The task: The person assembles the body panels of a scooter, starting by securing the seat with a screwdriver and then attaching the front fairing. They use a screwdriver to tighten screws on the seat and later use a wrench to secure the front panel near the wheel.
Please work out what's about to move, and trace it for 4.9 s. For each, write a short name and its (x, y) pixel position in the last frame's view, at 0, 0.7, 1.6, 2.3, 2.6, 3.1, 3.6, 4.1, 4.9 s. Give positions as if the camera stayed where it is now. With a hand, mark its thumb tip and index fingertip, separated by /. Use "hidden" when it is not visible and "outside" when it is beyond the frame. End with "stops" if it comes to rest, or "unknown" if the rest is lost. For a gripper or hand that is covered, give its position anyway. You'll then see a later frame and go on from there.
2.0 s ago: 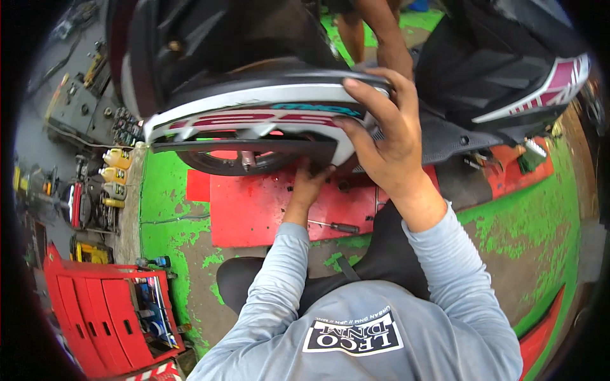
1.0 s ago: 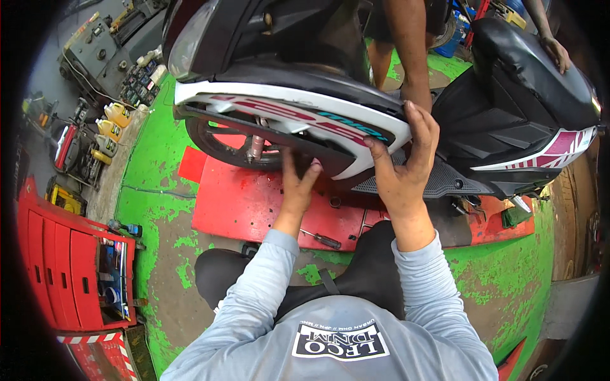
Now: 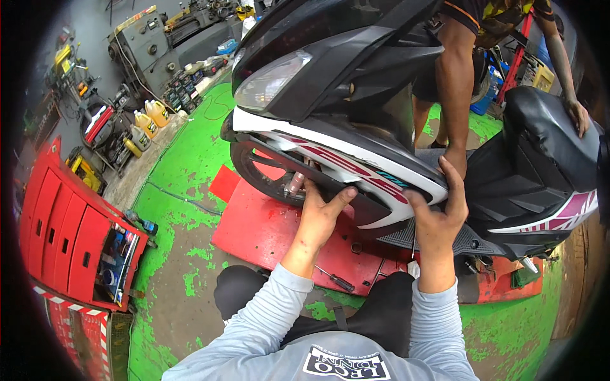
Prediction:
white and black fairing panel with pink 125 decal: (335, 167) (336, 167) (346, 167) (388, 131) (370, 148) (327, 162) (323, 165) (290, 198) (247, 250)
left hand: (352, 190)/(316, 163) (256, 124)/(231, 112) (269, 142)/(241, 125) (376, 222)/(369, 206) (376, 209)/(341, 181) (249, 125)/(261, 116) (239, 126)/(257, 114) (212, 145)/(235, 135) (183, 167)/(205, 152)
right hand: (409, 192)/(442, 162) (413, 187)/(436, 167) (441, 176)/(463, 157) (449, 177)/(472, 155) (445, 184)/(472, 166) (426, 190)/(459, 165) (408, 194)/(439, 178) (385, 222)/(420, 194) (312, 284)/(307, 266)

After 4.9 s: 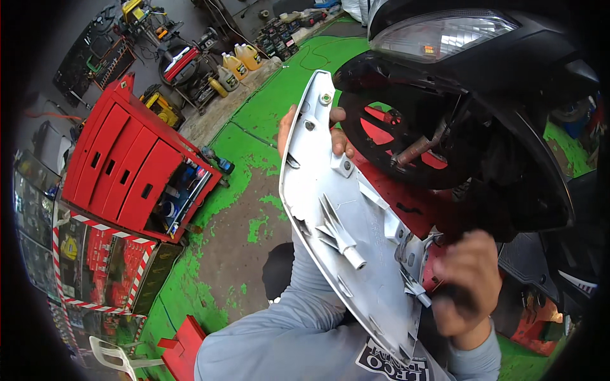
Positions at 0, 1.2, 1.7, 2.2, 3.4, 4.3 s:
white and black fairing panel with pink 125 decal: (351, 224) (361, 230) (360, 221) (355, 219) (358, 223) (377, 219)
left hand: (292, 111)/(325, 98) (314, 110)/(350, 110) (331, 144)/(365, 145) (332, 145)/(366, 142) (334, 137)/(367, 127) (335, 109)/(364, 99)
right hand: (430, 292)/(435, 270) (322, 186)/(352, 203) (314, 183)/(339, 191) (319, 168)/(339, 166) (420, 154)/(404, 213) (459, 337)/(461, 286)

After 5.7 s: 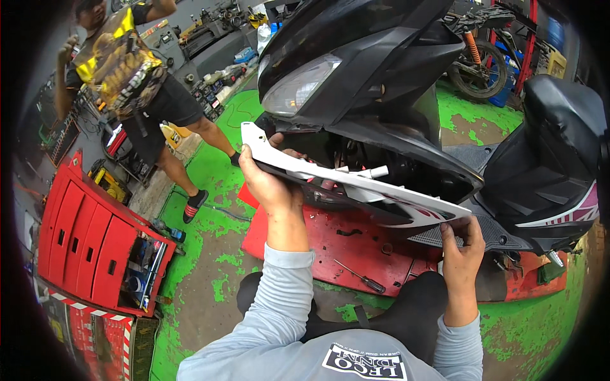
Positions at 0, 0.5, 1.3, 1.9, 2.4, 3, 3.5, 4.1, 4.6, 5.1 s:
white and black fairing panel with pink 125 decal: (357, 190) (361, 183) (369, 173) (377, 174) (373, 169) (379, 164) (428, 140) (460, 118) (423, 127) (435, 124)
left hand: (242, 150)/(262, 133) (240, 145)/(258, 129) (255, 127)/(274, 111) (252, 128)/(275, 114) (397, 238)/(379, 215) (395, 233)/(382, 201) (406, 241)/(394, 215) (408, 233)/(399, 206) (412, 235)/(406, 209) (413, 233)/(409, 209)
right hand: (445, 228)/(451, 223) (446, 216)/(459, 209) (455, 209)/(476, 197) (437, 195)/(462, 178) (443, 195)/(468, 177) (425, 196)/(490, 173) (454, 191)/(496, 175) (478, 185)/(504, 175) (430, 186)/(450, 149) (451, 174)/(472, 152)

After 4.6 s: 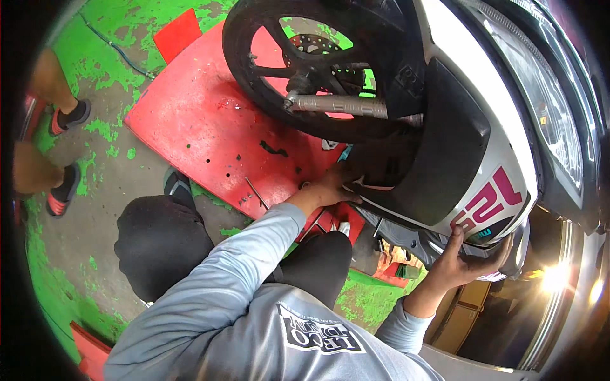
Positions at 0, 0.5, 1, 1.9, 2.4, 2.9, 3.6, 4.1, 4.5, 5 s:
white and black fairing panel with pink 125 decal: (472, 157) (478, 165) (431, 150) (455, 174) (454, 176) (467, 186) (464, 193) (464, 182) (468, 191) (470, 197)
left hand: (358, 203)/(363, 173) (359, 201)/(366, 175) (357, 198)/(361, 173) (442, 145)/(393, 82) (447, 134)/(418, 84) (497, 106)/outside (470, 112)/outside (474, 76)/outside (472, 89)/(410, 12) (461, 180)/(421, 52)
right hand: (463, 225)/(509, 236) (479, 228)/(508, 240) (469, 216)/(504, 233) (468, 222)/(505, 220) (473, 225)/(501, 217) (473, 222)/(498, 216) (476, 227)/(500, 220) stops

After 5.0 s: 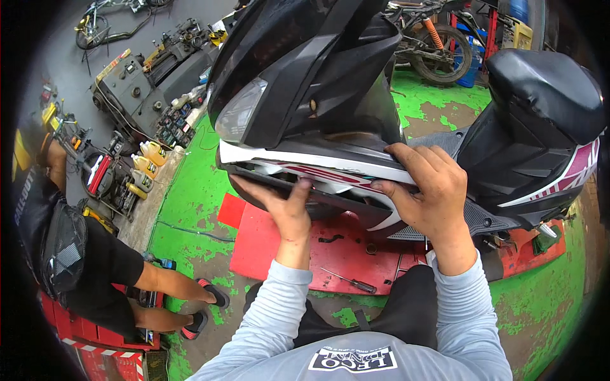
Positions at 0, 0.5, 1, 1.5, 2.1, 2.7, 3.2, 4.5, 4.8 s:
white and black fairing panel with pink 125 decal: (322, 181) (341, 186) (349, 183) (346, 175) (376, 162) (366, 140) (419, 130) (386, 113) (390, 119)
left hand: (311, 180)/(233, 170) (337, 196)/(251, 168) (331, 195)/(250, 172) (339, 194)/(251, 173) (351, 196)/(254, 181) (341, 201)/(295, 167) (387, 218)/(372, 194) (394, 222)/(378, 188) (392, 222)/(374, 186)
right hand: (383, 183)/(397, 150) (411, 192)/(435, 155) (410, 187)/(438, 157) (371, 228)/(401, 206) (375, 226)/(386, 214) (402, 213)/(424, 193) (406, 215)/(429, 193) (419, 201)/(422, 181) (421, 202)/(426, 179)

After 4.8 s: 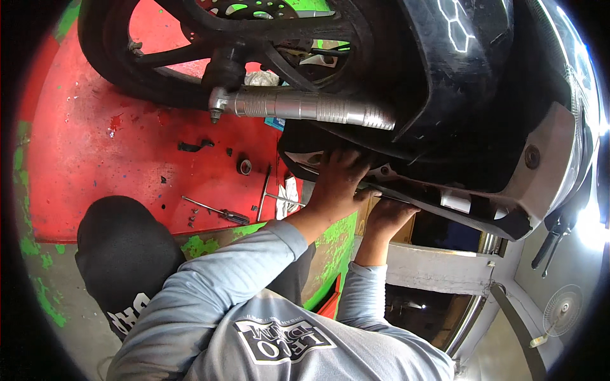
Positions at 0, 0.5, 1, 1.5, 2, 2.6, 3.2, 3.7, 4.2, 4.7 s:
white and black fairing panel with pink 125 decal: (496, 210) (493, 204) (493, 206) (491, 203) (492, 206) (495, 209) (492, 204) (475, 200) (398, 140) (385, 123)
left hand: (374, 194)/(376, 151) (374, 193)/(378, 149) (378, 197)/(381, 148) (380, 194)/(380, 150) (404, 163)/(405, 143) (405, 159)/(396, 143) (401, 157)/(403, 140) (392, 210)/(388, 159) (369, 191)/(363, 152) (369, 188)/(363, 153)
right hand: (422, 203)/(414, 176) (422, 202)/(415, 178) (421, 205)/(410, 176) (422, 203)/(416, 176) (421, 204)/(419, 179) (417, 206)/(417, 183) (419, 205)/(417, 180) (413, 209)/(411, 184) (401, 193)/(390, 193) (407, 190)/(405, 178)

